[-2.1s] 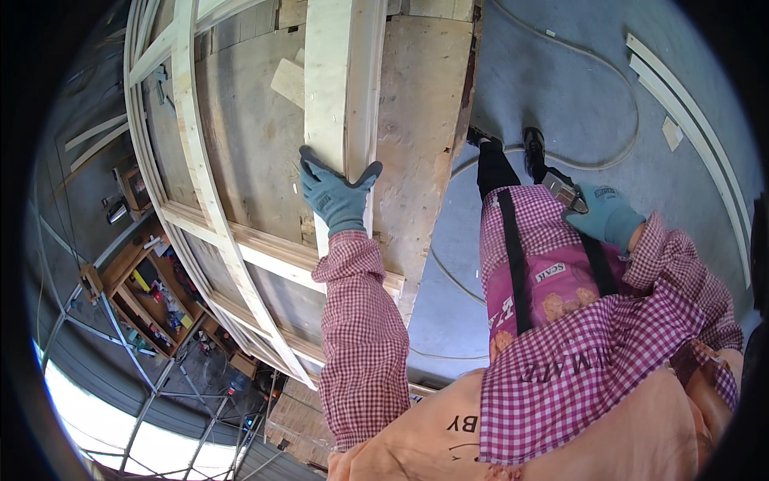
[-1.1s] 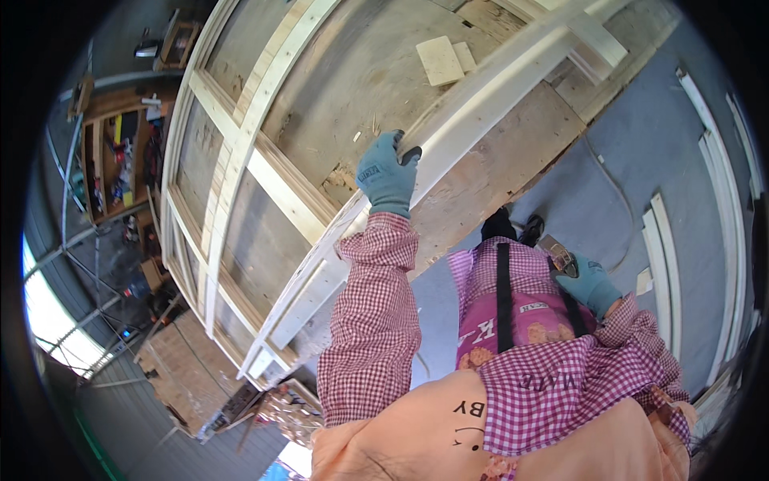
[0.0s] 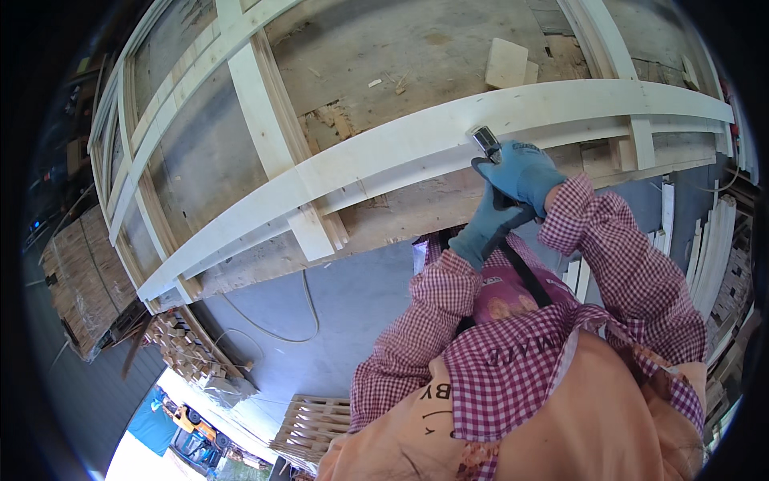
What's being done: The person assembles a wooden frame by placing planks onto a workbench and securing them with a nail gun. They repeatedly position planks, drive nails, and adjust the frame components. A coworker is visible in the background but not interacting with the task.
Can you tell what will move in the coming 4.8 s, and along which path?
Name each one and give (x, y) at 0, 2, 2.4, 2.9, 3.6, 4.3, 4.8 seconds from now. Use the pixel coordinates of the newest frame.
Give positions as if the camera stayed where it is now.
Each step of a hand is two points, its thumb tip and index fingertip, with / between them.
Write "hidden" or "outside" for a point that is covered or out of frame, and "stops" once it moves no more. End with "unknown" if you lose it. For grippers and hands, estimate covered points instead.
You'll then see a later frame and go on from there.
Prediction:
dark staple gun with orange grip: (488, 144) (488, 134) (485, 130) (523, 135) (522, 145) (521, 150) (510, 146)
left hand: (532, 207)/(519, 172) (558, 174)/(538, 158) (558, 186)/(533, 161) (585, 200)/(556, 166) (571, 197)/(558, 179) (573, 232)/(545, 182) (552, 196)/(544, 182)
right hand: (482, 165)/(499, 167) (488, 146)/(504, 135) (487, 147)/(507, 130) (518, 152)/(540, 144) (520, 153)/(534, 150) (519, 169)/(534, 164) (510, 167)/(527, 161)

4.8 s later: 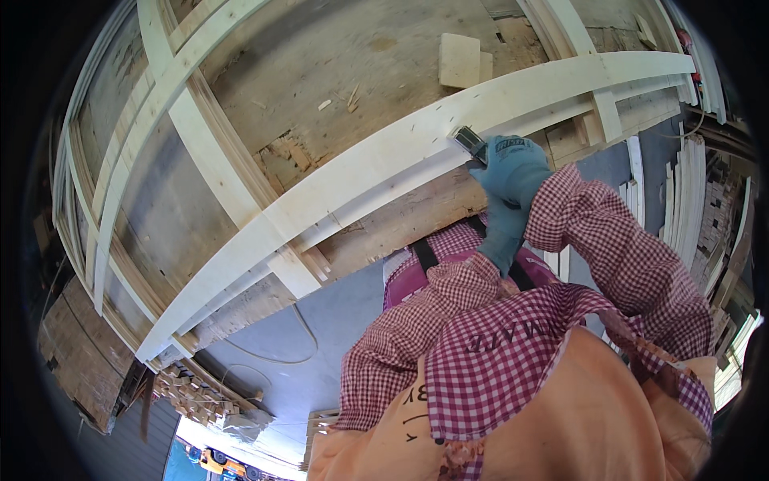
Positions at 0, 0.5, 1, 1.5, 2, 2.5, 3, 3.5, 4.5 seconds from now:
dark staple gun with orange grip: (472, 144) (483, 145) (479, 157) (548, 190) (591, 177) (617, 199) (640, 186) (684, 94) outside
long pale wooden plank: (396, 147) (396, 147) (396, 147) (435, 125) (487, 92) (530, 87) (555, 81) (574, 81) (583, 63)
left hand: (523, 187)/(511, 171) (538, 210)/(511, 172) (444, 207)/(420, 167) (401, 178)/(370, 125) (439, 151)/(414, 90) (569, 102)/(548, 50) (573, 55)/(544, 27) (573, 55)/(557, 30) (583, 75)/(562, 41)
right hand: (477, 168)/(492, 156) (481, 169)/(494, 156) (475, 186)/(484, 169) (550, 214)/(554, 198) (604, 197)/(603, 186) (623, 217)/(624, 205) (648, 199)/(645, 186) (693, 106)/(690, 96) outside

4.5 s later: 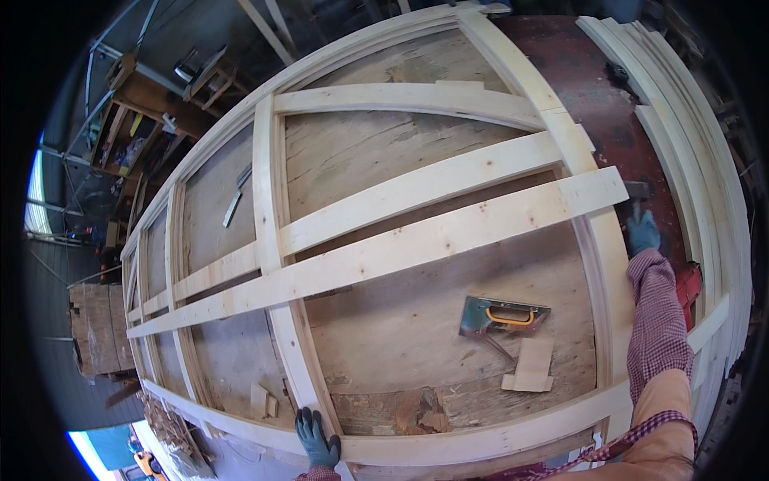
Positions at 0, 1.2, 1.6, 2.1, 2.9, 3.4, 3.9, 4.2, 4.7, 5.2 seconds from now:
square-headed steel hammer: (637, 198) outside outside (360, 464) (370, 469) (362, 461) (351, 445) (354, 444) (346, 469) (332, 448)
long pale wooden plank: (288, 441) (319, 406) stops
left hand: (335, 438)/(315, 414) (304, 421)/(299, 417) (313, 415)/(308, 407) (321, 414)/(318, 411) (318, 414)/(316, 410) (323, 414)/(320, 409) (320, 414)/(316, 410) (317, 413)/(313, 406) (315, 413)/(311, 403) (304, 414)/(286, 402)
right hand: (630, 218)/(642, 210) outside outside (359, 476)/(359, 467) (364, 479)/(365, 467) (370, 476)/(370, 465) (352, 461)/(360, 452) (353, 456)/(362, 451) (341, 479)/(348, 471) (337, 462)/(346, 457)

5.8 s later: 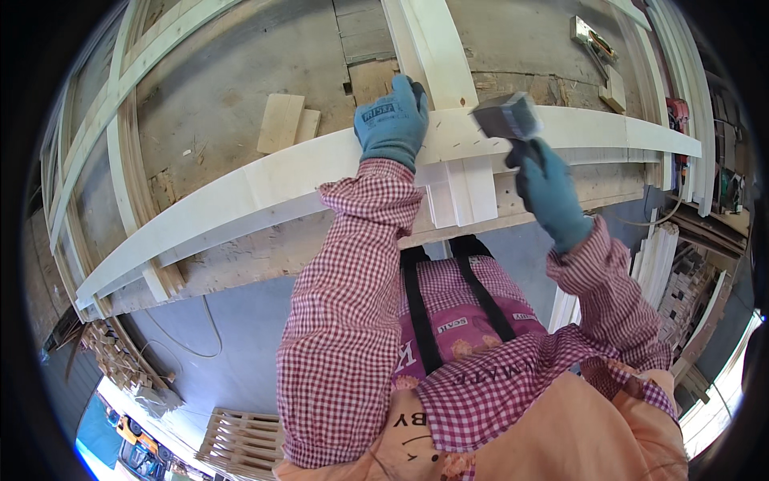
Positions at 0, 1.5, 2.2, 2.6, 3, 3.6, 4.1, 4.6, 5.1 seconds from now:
square-headed steel hammer: (514, 132) (471, 136) (493, 141) (538, 59) (520, 22) (543, 35) stops
long pale wooden plank: (342, 154) (338, 160) (351, 158) (338, 168) (315, 181) (273, 189) (234, 225) (216, 222) (355, 170)
left hand: (415, 97)/(399, 91) (410, 99)/(397, 94) (409, 99)/(397, 96) (397, 110)/(387, 107) (394, 121)/(388, 113) (289, 180)/(283, 198) (221, 250)/(242, 209) (178, 232)/(178, 234) (186, 236)/(178, 241)
right hand: (518, 156)/(514, 155) (484, 158)/(490, 157) (498, 161)/(504, 159) (555, 73)/(558, 70) (557, 76)/(549, 38) (609, 145)/(604, 111) (611, 169)/(613, 125) (491, 184)/(460, 110) (464, 151)/(452, 118)

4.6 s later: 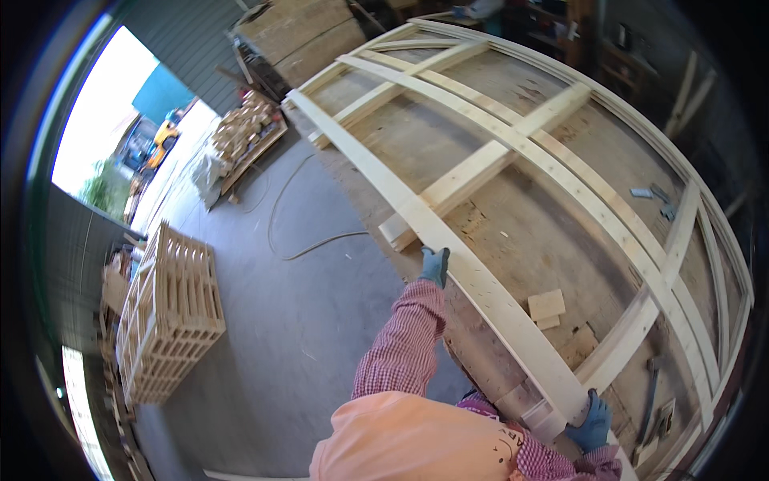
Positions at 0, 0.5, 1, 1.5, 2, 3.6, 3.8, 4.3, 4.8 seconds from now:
long pale wooden plank: (481, 286) (543, 362) (615, 459) (621, 464) (627, 476) outside outside outside (628, 470)
left hand: (449, 245)/(439, 240) (463, 263)/(448, 251) (596, 478)/(626, 463) (608, 476)/(635, 456) outside/(635, 470) outside outside outside (629, 460)/(651, 437)
right hand: (570, 428)/(598, 391) (573, 407)/(588, 390) outside outside outside unknown

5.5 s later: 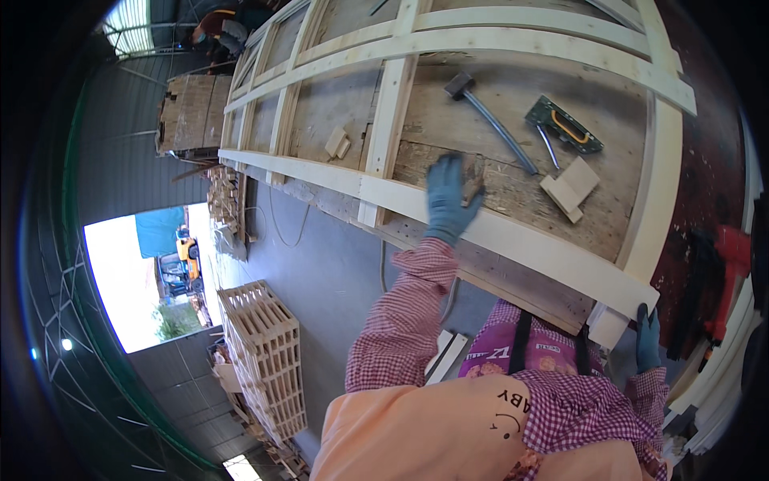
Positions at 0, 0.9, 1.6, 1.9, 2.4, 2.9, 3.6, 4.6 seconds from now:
long pale wooden plank: (384, 194) (364, 178) (516, 224) (535, 241) (536, 242) (547, 244) stops
stepped wooden block: (338, 143) (340, 142) (627, 366) (671, 336) (668, 315) (663, 308) stops
left hand: (481, 188)/(456, 154) (351, 143)/(341, 145) (596, 354)/(628, 346) (596, 306)/(625, 255) (593, 301)/(611, 261) (601, 305)/(618, 263) (602, 303)/(617, 265) (600, 297)/(619, 263)
right hand: (643, 306)/(644, 296) (520, 249)/(538, 229) (626, 372)/(642, 350) (675, 344)/(681, 336) (671, 313)/(673, 301) (657, 308)/(670, 290) (645, 312)/(671, 291) (649, 307)/(671, 289)

